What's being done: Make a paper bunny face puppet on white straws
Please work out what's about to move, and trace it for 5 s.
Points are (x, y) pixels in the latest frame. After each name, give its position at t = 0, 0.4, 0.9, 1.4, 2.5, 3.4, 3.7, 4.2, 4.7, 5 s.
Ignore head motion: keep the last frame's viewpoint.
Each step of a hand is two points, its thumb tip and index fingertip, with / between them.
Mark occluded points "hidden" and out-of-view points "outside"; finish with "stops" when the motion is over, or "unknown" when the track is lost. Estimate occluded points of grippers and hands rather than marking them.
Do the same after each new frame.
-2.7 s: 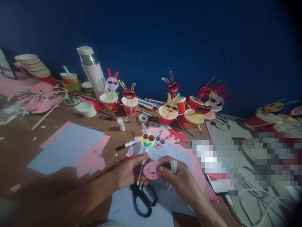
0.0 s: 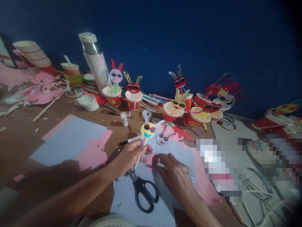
yellow bunny face puppet on straws: (146, 138) (141, 131) (139, 130) (143, 134) (143, 141) (146, 145) stops
bunch of white straws: (163, 166) (163, 162) (161, 164) (164, 172) (157, 179) (160, 181) (160, 180) (160, 179) (163, 177) (162, 176)
left hand: (149, 145)/(151, 149) (144, 139)/(148, 141) (141, 137)/(146, 140) (146, 142)/(151, 142) (147, 144)/(152, 149) (149, 148)/(154, 153) stops
right hand: (159, 166)/(158, 160) (161, 160)/(158, 156) (162, 162)/(155, 158) (158, 164)/(154, 162) (154, 172)/(150, 164) (157, 177)/(145, 165) (157, 176)/(144, 165) (157, 174)/(145, 164) (158, 171)/(150, 167) (157, 171)/(147, 166)

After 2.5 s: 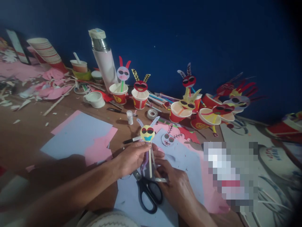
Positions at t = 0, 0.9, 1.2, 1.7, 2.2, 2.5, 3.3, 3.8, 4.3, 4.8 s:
yellow bunny face puppet on straws: (148, 141) (151, 144) (151, 145) (151, 145) (150, 144) (150, 144) (150, 144) (147, 140) (101, 118) (112, 124)
bunch of white straws: (162, 180) (165, 182) (165, 181) (165, 180) (168, 179) (167, 178) (168, 181) (175, 183) (170, 184) (170, 183)
left hand: (152, 144)/(158, 149) (154, 148)/(159, 154) (155, 149)/(161, 152) (156, 148)/(160, 151) (155, 148)/(159, 150) (157, 149)/(160, 152) (157, 147)/(160, 150) (154, 144)/(157, 147) (107, 122)/(109, 120) (102, 125)/(105, 124)
right hand: (159, 173)/(154, 164) (161, 177)/(150, 165) (162, 177)/(149, 164) (162, 175)/(149, 164) (163, 172)/(154, 167) (162, 172)/(152, 166) (164, 174)/(154, 168) (164, 174)/(160, 164) (160, 177)/(156, 169) (160, 176)/(155, 171)

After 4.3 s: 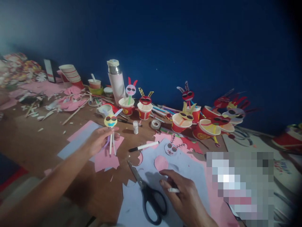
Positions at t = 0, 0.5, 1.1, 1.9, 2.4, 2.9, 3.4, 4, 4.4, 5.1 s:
yellow bunny face puppet on straws: (111, 127) (119, 133) (121, 135) stops
bunch of white straws: (174, 190) (173, 190) (191, 181) (184, 175) (182, 178) (182, 178) (184, 179) (185, 179) (188, 171) (184, 172)
left hand: (117, 130)/(118, 129) (113, 133)/(114, 133) (143, 163)/(149, 161) (155, 176)/(159, 170) (154, 178)/(159, 170) (156, 181)/(158, 172) (154, 169)/(158, 165) (155, 175)/(159, 165) (158, 177)/(160, 163) (158, 175)/(159, 164)
right hand: (164, 183)/(160, 175) (164, 182)/(159, 178) (176, 173)/(171, 173) (191, 167)/(179, 174) (172, 170)/(172, 180) (172, 170)/(173, 180) (172, 170)/(175, 182) (173, 170)/(175, 180) (180, 161)/(182, 175) (177, 162)/(176, 173)

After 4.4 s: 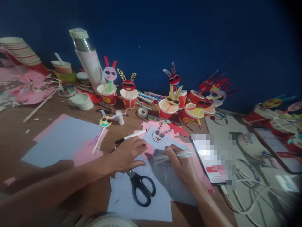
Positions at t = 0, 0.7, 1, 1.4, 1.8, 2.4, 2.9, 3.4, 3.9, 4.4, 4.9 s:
pink paper circle: (147, 151) (147, 151) (148, 147) (147, 151) (140, 135) (145, 150) stops
bunch of white straws: (175, 156) (171, 157) (172, 156) (172, 158) (173, 157) (175, 157) (171, 159) (174, 157) (160, 164) (157, 162) (152, 169)
left hand: (146, 165)/(148, 151) (146, 164)/(147, 152) (145, 151)/(147, 153) (145, 145)/(141, 150) (139, 144)/(143, 144) (144, 161)/(144, 160) (142, 162)/(144, 160) (138, 153)/(143, 154) (147, 169)/(140, 178) (147, 174)/(139, 182) (147, 177)/(150, 176)
right hand: (167, 148)/(169, 159) (164, 149)/(163, 159) (166, 149)/(161, 155) (166, 149)/(163, 159) (167, 149)/(163, 159) (169, 148)/(165, 156) (162, 153)/(160, 158) (167, 149)/(164, 156) (157, 169)/(155, 164) (156, 158)/(158, 166) (158, 156)/(158, 166)

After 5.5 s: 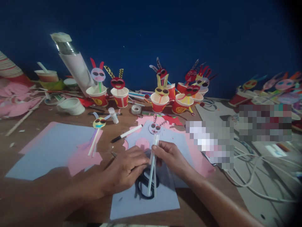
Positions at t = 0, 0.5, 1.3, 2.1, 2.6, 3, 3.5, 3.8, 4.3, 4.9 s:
bunch of white straws: (153, 165) (152, 166) (148, 168) (148, 169) (147, 171) (148, 169) (150, 164) (149, 162) (150, 161) (148, 164)
left hand: (146, 165)/(150, 172) (148, 166)/(149, 173) (148, 171)/(145, 177) (151, 167)/(144, 178) (150, 174)/(147, 180) (149, 178)/(145, 180) (146, 169)/(146, 170) (145, 168)/(144, 169) (147, 170)/(145, 170) (144, 173)/(141, 174)
right hand: (152, 146)/(157, 158) (150, 150)/(154, 159) (147, 154)/(149, 165) (151, 148)/(154, 160) (149, 151)/(151, 162) (150, 151)/(151, 158) (155, 144)/(155, 152) (154, 146)/(154, 153) (154, 145)/(153, 151) (151, 147)/(153, 156)

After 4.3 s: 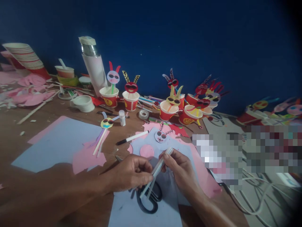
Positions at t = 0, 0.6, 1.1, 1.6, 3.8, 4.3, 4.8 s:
bunch of white straws: (157, 170) (155, 173) (154, 176) (151, 174) (147, 162) stops
left hand: (153, 180)/(150, 179) (150, 182)/(147, 183) (156, 182)/(156, 184) (152, 179)/(148, 181) (149, 161)/(141, 165) (152, 160)/(143, 163) (150, 159)/(142, 164)
right hand: (163, 154)/(161, 160) (160, 156)/(160, 165) (158, 160)/(159, 169) (158, 161)/(157, 168) unknown

